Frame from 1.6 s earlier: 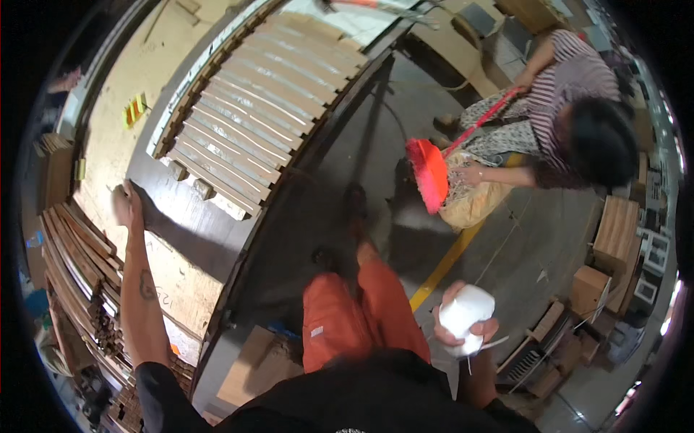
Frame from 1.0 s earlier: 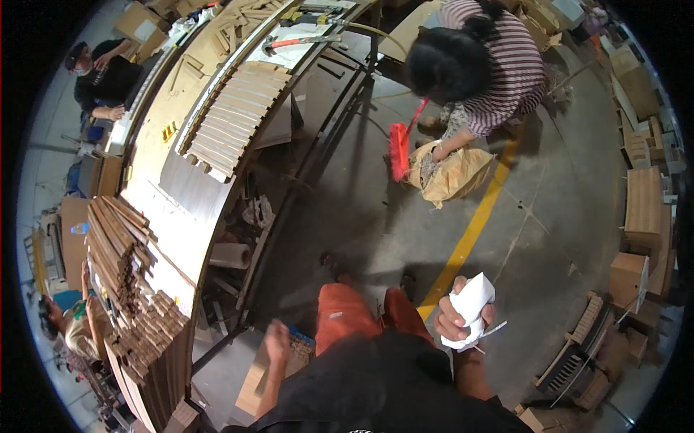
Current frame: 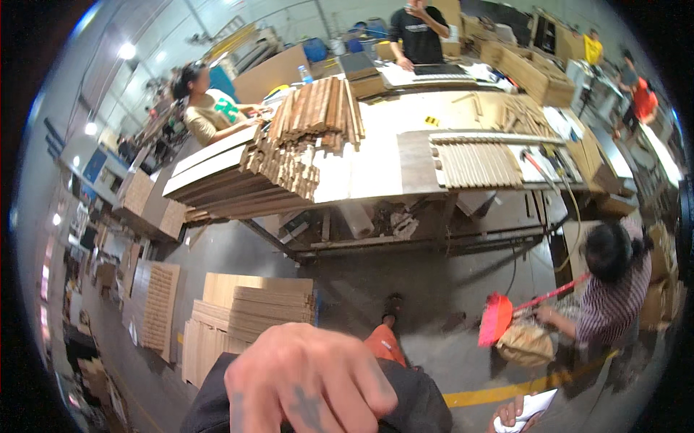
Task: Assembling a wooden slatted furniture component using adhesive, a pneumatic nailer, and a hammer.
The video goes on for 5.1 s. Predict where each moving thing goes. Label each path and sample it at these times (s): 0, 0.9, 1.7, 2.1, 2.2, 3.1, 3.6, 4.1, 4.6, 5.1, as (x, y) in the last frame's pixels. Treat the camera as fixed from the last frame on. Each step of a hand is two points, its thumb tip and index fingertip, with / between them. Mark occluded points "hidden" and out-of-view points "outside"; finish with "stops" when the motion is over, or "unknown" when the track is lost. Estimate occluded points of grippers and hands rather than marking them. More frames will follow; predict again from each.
white cone-shaped glue bag: (527, 412) (484, 200) (456, 132) (440, 134) (443, 138) (487, 146) (484, 145) (484, 146) (487, 152) (491, 163)
left hand: outside (264, 79)/(282, 80) (375, 169)/(373, 172) (369, 149)/(363, 157) (371, 144)/(366, 152) (411, 123)/(403, 118) (410, 123)/(400, 117) unknown
right hand: (540, 408)/(538, 383) (503, 176)/(487, 164) (458, 116)/(446, 112) (449, 129)/(445, 127) (449, 135)/(450, 133) (480, 146)/(489, 145) (476, 148)/(486, 141) (476, 150)/(486, 143) (480, 157)/(489, 148) (484, 166)/(494, 159)

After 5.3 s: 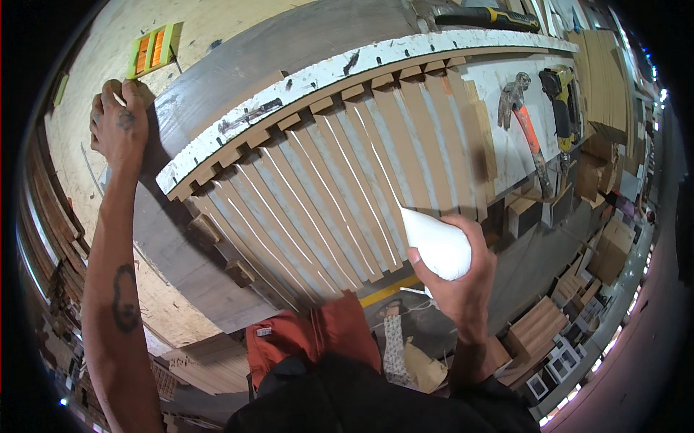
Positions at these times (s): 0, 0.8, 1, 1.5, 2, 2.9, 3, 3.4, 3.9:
white cone-shaped glue bag: (438, 245) (443, 284) (451, 287) (453, 152) (436, 133) (458, 226) (460, 235) (465, 263) (480, 268)
right hand: (410, 255)/(445, 221) (419, 293)/(452, 261) (429, 296)/(459, 264) (420, 166)/(457, 122) (406, 149)/(439, 105) (434, 239)/(459, 200) (436, 248)/(462, 209) (442, 274)/(469, 238) (459, 275)/(483, 241)

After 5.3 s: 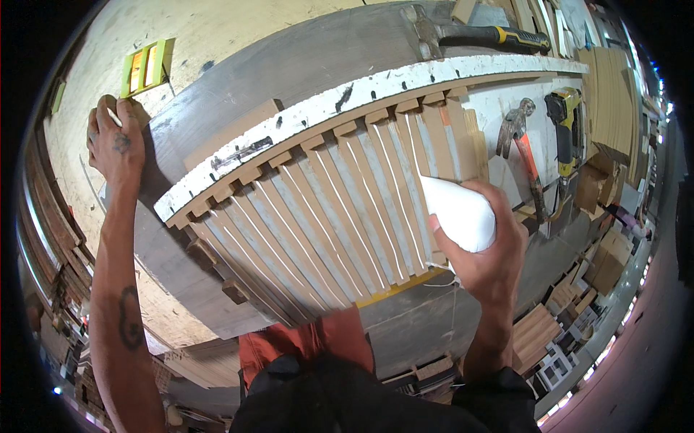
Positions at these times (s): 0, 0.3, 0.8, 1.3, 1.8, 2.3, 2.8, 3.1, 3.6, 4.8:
white cone-shaped glue bag: (460, 214) (465, 243) (465, 282) (476, 287) (485, 162) (479, 157) (483, 200) (485, 230) (484, 266) (512, 198)
right hand: (437, 225)/(469, 184) (444, 252)/(473, 219) (445, 288)/(474, 261) (455, 292)/(484, 265) (459, 172)/(490, 134) (451, 170)/(480, 130) (460, 211)/(487, 174) (462, 238)/(488, 204) (463, 275)/(491, 244) (488, 208)/(519, 176)

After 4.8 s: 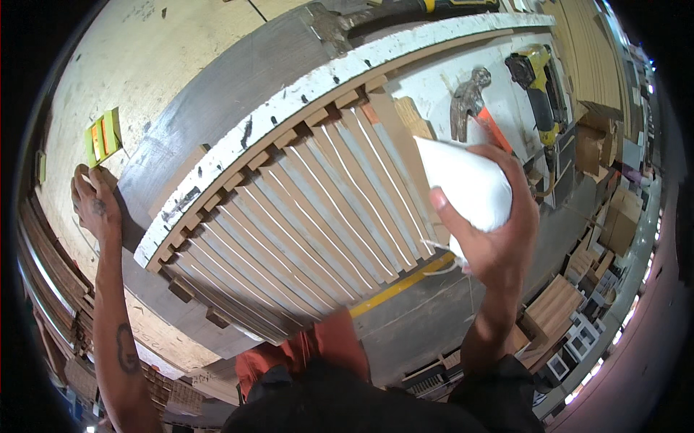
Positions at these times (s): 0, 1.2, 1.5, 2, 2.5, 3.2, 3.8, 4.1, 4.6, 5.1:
white cone-shaped glue bag: (467, 185) (460, 190) (465, 223) (475, 258) (479, 265) (433, 128) (445, 148) (449, 158) (524, 278) outside
left hand: (93, 170)/(78, 166) (95, 170)/(79, 167) (93, 170)/(78, 167) (89, 169)/(76, 165) (89, 170)/(76, 165) (97, 171)/(80, 167) (98, 171)/(80, 168) (100, 168)/(83, 164) (125, 154)/(103, 149) (200, 351)/(180, 343)
right hand: (439, 202)/(473, 158) (436, 205)/(460, 160) (443, 239)/(469, 196) (453, 269)/(480, 234) (460, 275)/(485, 239) (405, 144)/(432, 99) (421, 162)/(445, 122) (431, 173)/(454, 134) (557, 295)/(538, 257) outside

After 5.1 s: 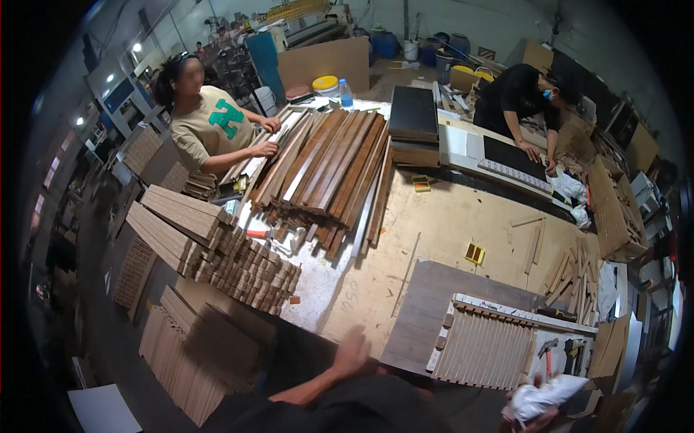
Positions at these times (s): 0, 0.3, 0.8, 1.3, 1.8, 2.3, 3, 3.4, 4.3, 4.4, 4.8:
white cone-shaped glue bag: (544, 397) (536, 369) (576, 356) (612, 345) (598, 372) (574, 342) (524, 283) (506, 288) (510, 292) stops
left hand: (367, 343)/(362, 327) (341, 341)/(337, 331) (367, 351)/(363, 341) (351, 356)/(344, 348) (332, 371)/(318, 360) (355, 378)/(345, 370) (349, 420)/(344, 417) (348, 415)/(341, 411) (287, 231)/(292, 237) (280, 223)/(285, 225) (280, 172)/(278, 179)
right hand: (552, 403)/(551, 373) (550, 370)/(537, 344) (578, 368)/(574, 350) (616, 354)/(614, 344) (603, 371)/(599, 366) (579, 339)/(574, 335) (512, 286)/(519, 279) (503, 294)/(512, 284) (445, 321)/(443, 317) (432, 321)/(433, 310) (412, 331)/(415, 338)

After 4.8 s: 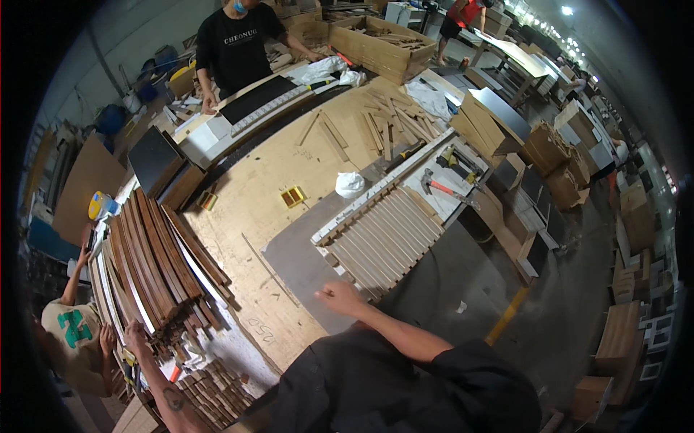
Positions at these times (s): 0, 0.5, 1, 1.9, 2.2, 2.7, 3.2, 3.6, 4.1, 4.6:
black smartphone: hidden hidden (135, 278) (149, 304) (222, 302) (242, 337) (254, 342) (340, 357) (368, 387) (288, 378)
left hand: (132, 317)/(136, 323) (145, 318)/(150, 325) (121, 313)/(141, 312) (145, 292)/(146, 291) (221, 343)/(193, 281) (193, 340)/(151, 292) (177, 358)/(185, 322) (191, 353)/(195, 333) (180, 353)/(186, 334) (236, 338)/(263, 316)
right hand: (319, 296)/(328, 296) (330, 287)/(327, 277) (328, 284)/(326, 276) (317, 290)/(318, 283) (264, 255)/(243, 292) (280, 294)/(232, 309) (308, 302)/(252, 310) (375, 365)/(346, 342) (435, 379)/(376, 376) (357, 337)/(300, 360)

